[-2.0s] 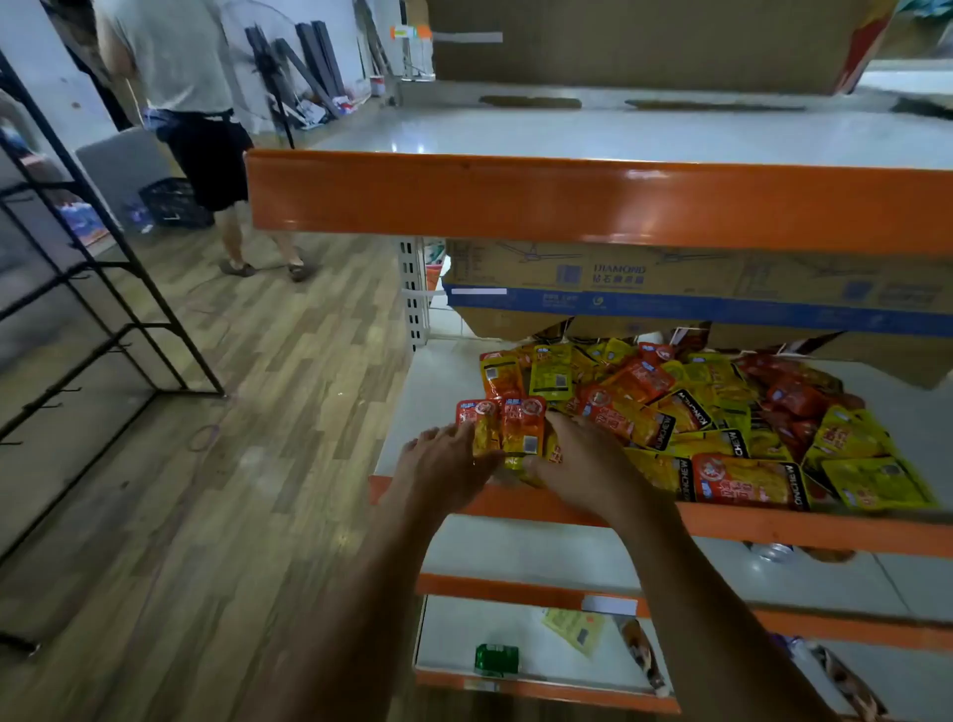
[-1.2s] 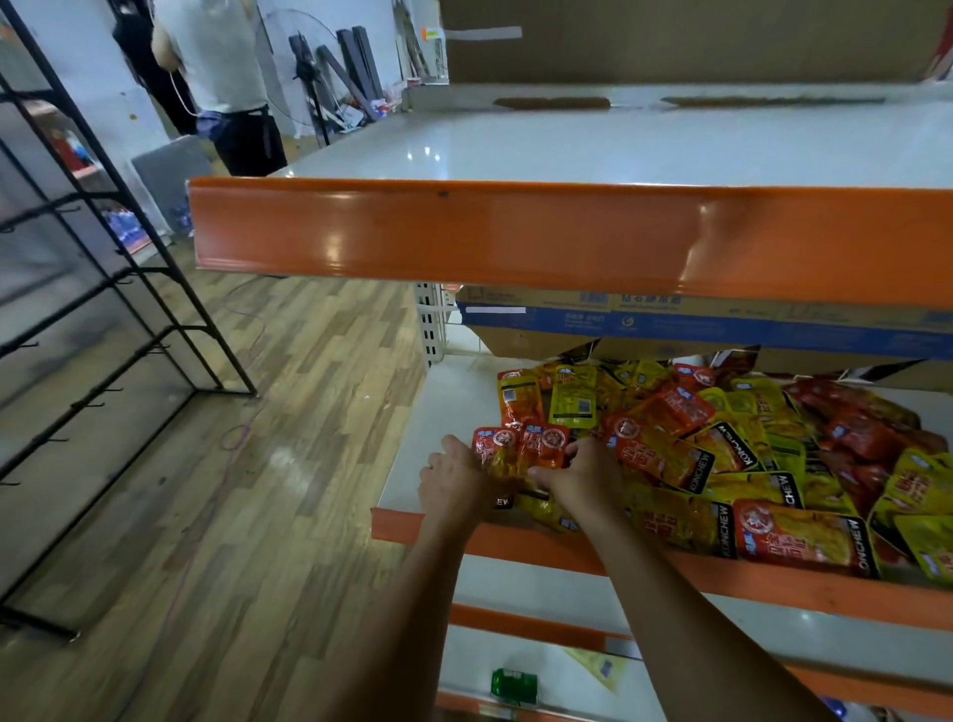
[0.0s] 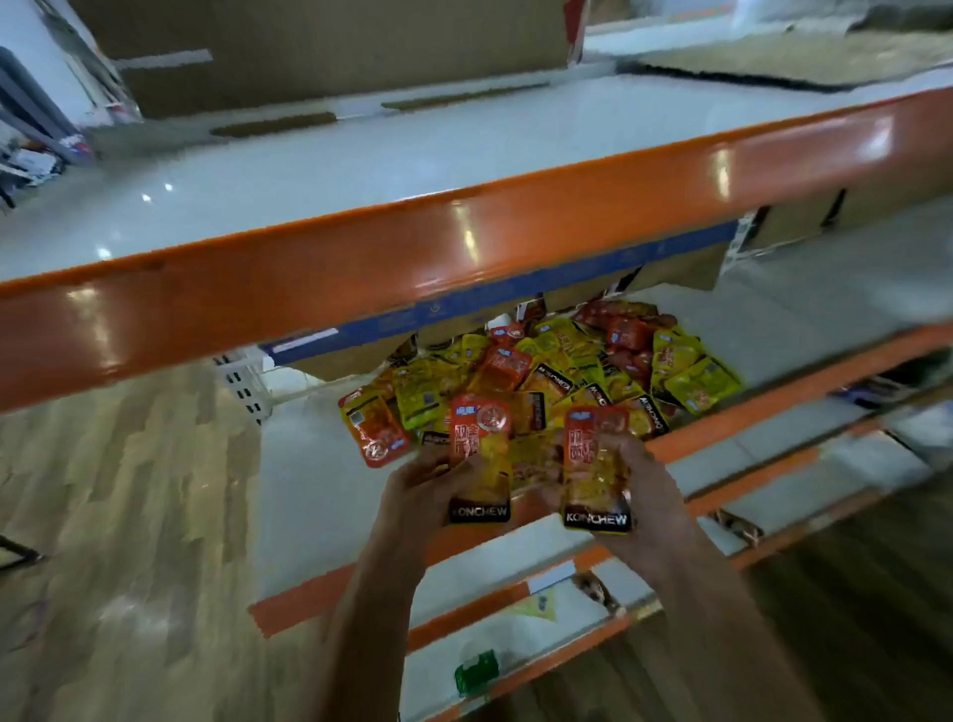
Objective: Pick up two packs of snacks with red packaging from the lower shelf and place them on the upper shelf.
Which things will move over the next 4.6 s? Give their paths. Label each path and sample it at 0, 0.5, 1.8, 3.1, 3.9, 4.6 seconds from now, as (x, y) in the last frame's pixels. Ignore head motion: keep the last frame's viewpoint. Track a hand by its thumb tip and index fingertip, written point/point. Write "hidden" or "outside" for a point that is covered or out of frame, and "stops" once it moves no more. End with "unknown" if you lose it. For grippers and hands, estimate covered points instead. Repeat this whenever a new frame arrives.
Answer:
red Konchew snack pack: (479, 459) (686, 528) outside outside outside outside
red Konchew snack pack: (596, 467) (829, 639) outside outside outside outside
left hand: (480, 467)/(476, 456) (684, 520)/(685, 521) outside outside outside outside
right hand: (587, 435)/(559, 439) (813, 605)/(805, 586) outside outside outside outside

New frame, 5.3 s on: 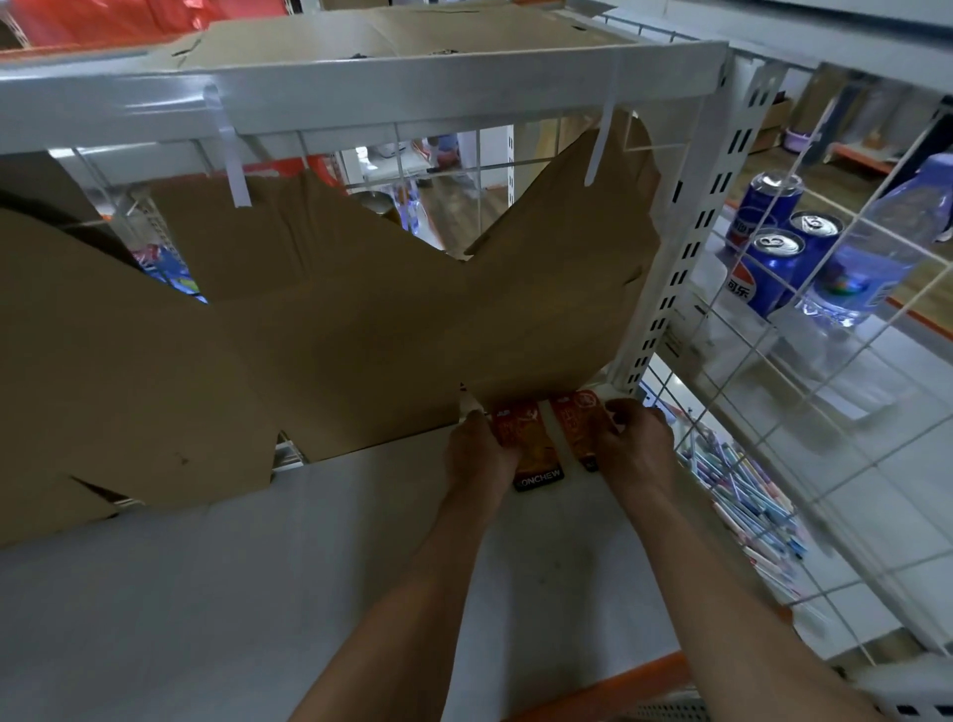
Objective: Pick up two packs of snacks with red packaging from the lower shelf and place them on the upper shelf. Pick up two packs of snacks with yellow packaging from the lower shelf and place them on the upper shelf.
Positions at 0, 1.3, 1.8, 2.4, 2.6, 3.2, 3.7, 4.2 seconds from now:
red Konchew snack pack: (578, 426) (582, 516) hidden hidden hidden hidden hidden hidden
left hand: (516, 440)/(491, 430) outside outside unknown
right hand: (595, 421)/(597, 424) outside/(206, 654) outside unknown

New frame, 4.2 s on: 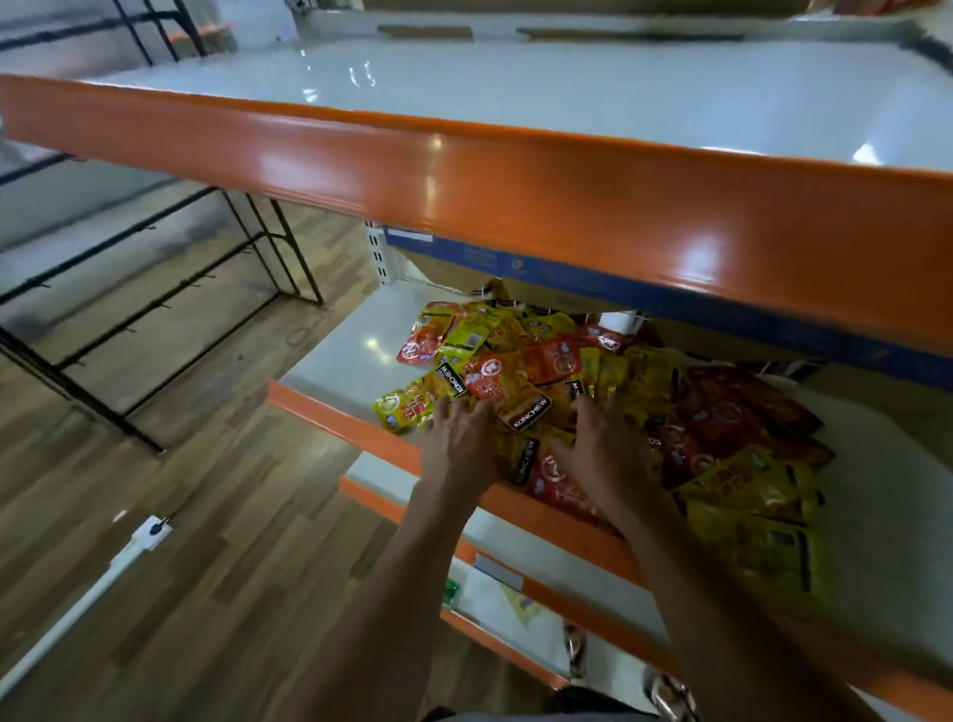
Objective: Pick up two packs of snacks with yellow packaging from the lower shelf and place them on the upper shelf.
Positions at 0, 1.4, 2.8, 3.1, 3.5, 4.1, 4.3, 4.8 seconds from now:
yellow Konchew snack pack: (509, 453) (589, 425) (672, 483) (772, 521) outside outside outside outside
yellow Konchew snack pack: hidden (727, 461) (835, 535) outside outside outside outside outside
left hand: (494, 447)/(488, 401) (588, 427)/(592, 414) (673, 459)/(658, 461) (775, 498)/(776, 484) outside outside outside outside
right hand: (547, 438)/(574, 412) (709, 460)/(732, 435) (819, 542)/(811, 529) (952, 622)/outside outside outside outside outside

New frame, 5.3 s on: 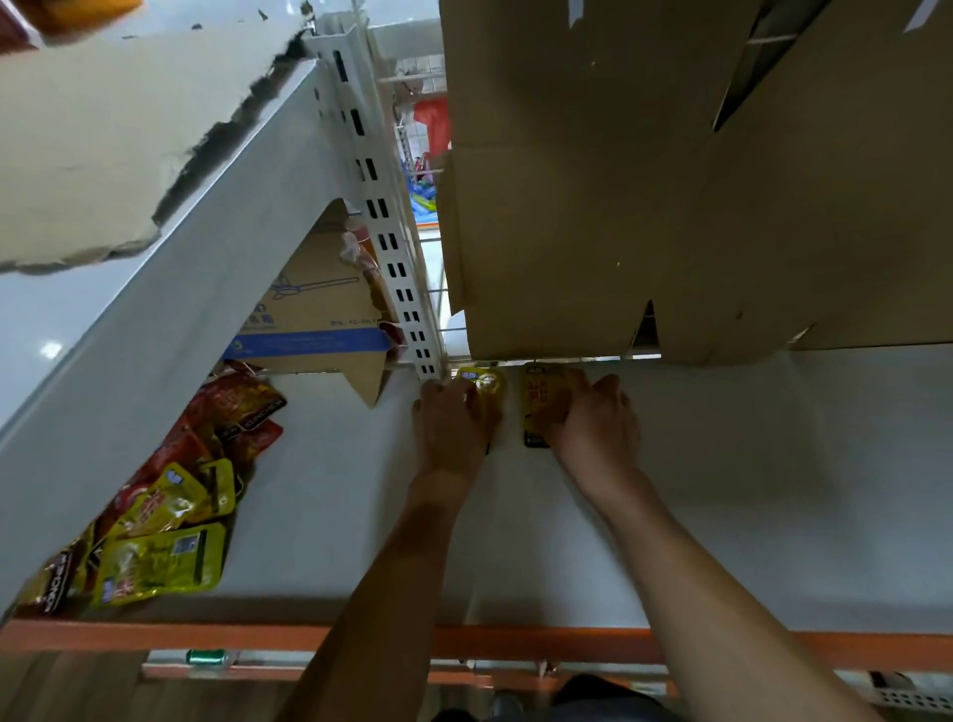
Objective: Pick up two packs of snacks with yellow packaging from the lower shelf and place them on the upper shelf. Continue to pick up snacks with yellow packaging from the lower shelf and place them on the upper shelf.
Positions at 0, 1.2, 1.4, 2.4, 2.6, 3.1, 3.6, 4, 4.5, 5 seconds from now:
yellow Konchew snack pack: (161, 505) (161, 505) (161, 505) (161, 505) (161, 505) (161, 505) (161, 505) (156, 509) (92, 554) (61, 556)
yellow Konchew snack pack: (161, 563) (161, 563) (161, 563) (161, 563) (161, 563) (161, 563) (169, 511) (191, 536) (112, 550) (118, 545)
left hand: (495, 404)/(477, 399) (427, 501)/(384, 473) (368, 570)/(321, 545) outside outside (54, 581)/(63, 542) (122, 554)/(104, 502) (106, 551)/(111, 527) (71, 577)/(59, 545) (49, 562)/(30, 547)
right hand: (543, 417)/(568, 384) (459, 533)/(477, 463) (407, 619)/(400, 520) outside/(72, 627) (121, 660)/(138, 592) (177, 605)/(189, 534) (164, 537)/(185, 550) (167, 560)/(192, 534) (65, 552)/(106, 558) (95, 527)/(89, 543)

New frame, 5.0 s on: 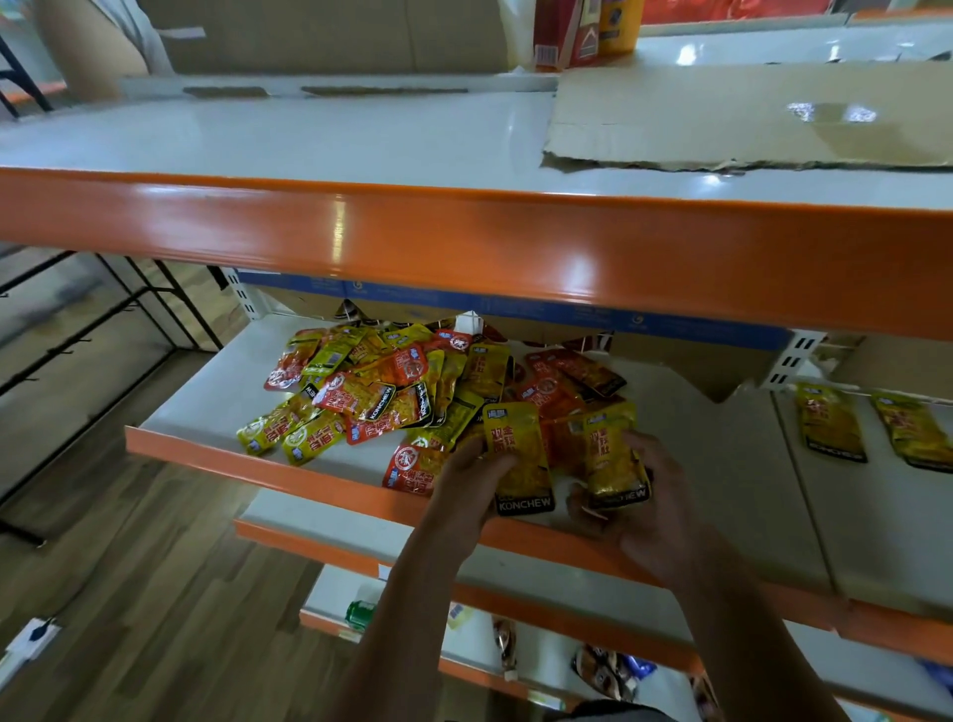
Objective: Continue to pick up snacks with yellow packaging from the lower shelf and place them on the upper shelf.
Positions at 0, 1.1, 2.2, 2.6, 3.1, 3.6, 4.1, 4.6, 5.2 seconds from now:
yellow Konchew snack pack: (518, 457) (650, 477) (881, 456) (827, 440) (819, 445) stops
yellow Konchew snack pack: (612, 454) (755, 510) outside (949, 467) (920, 453) (910, 453) (903, 456) stops
left hand: (524, 458)/(532, 439) (650, 472)/(648, 462) (907, 456)/(931, 448) (864, 423)/(839, 418) (837, 422)/(819, 420) (858, 418)/(804, 401) (875, 426)/(813, 411) (879, 425)/(814, 410) (902, 446)/(809, 412)
right hand: (610, 433)/(577, 448) (775, 499)/(764, 492) outside outside outside outside outside outside outside

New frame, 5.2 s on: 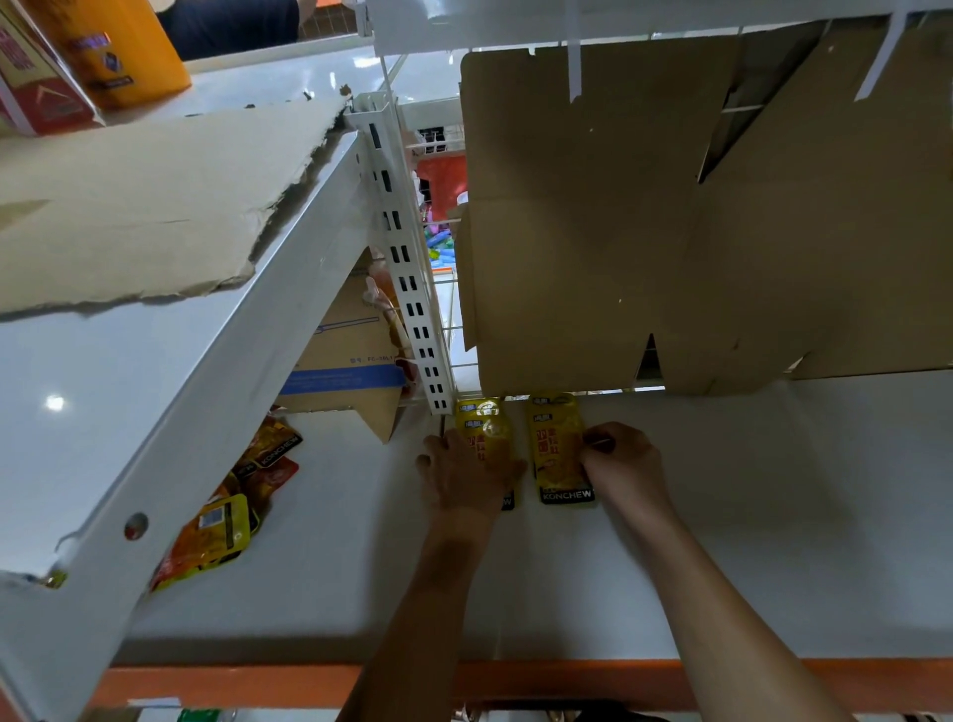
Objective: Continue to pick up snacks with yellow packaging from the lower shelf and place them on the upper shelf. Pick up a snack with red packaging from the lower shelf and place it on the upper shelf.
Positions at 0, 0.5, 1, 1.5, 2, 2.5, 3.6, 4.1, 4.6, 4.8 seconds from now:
yellow Konchew snack pack: (560, 454) (559, 452) (557, 429) (557, 429) hidden hidden hidden hidden hidden hidden
left hand: (523, 457)/(458, 436) (512, 448)/(458, 426) (470, 499)/(420, 481) (325, 660)/(267, 658) outside outside outside outside outside outside
right hand: (585, 448)/(575, 439) (584, 447)/(586, 438) (516, 532)/(533, 485) (354, 682)/(342, 563) outside/(116, 652) outside/(52, 631) outside/(16, 500) outside/(15, 509) outside/(10, 518) outside/(37, 514)

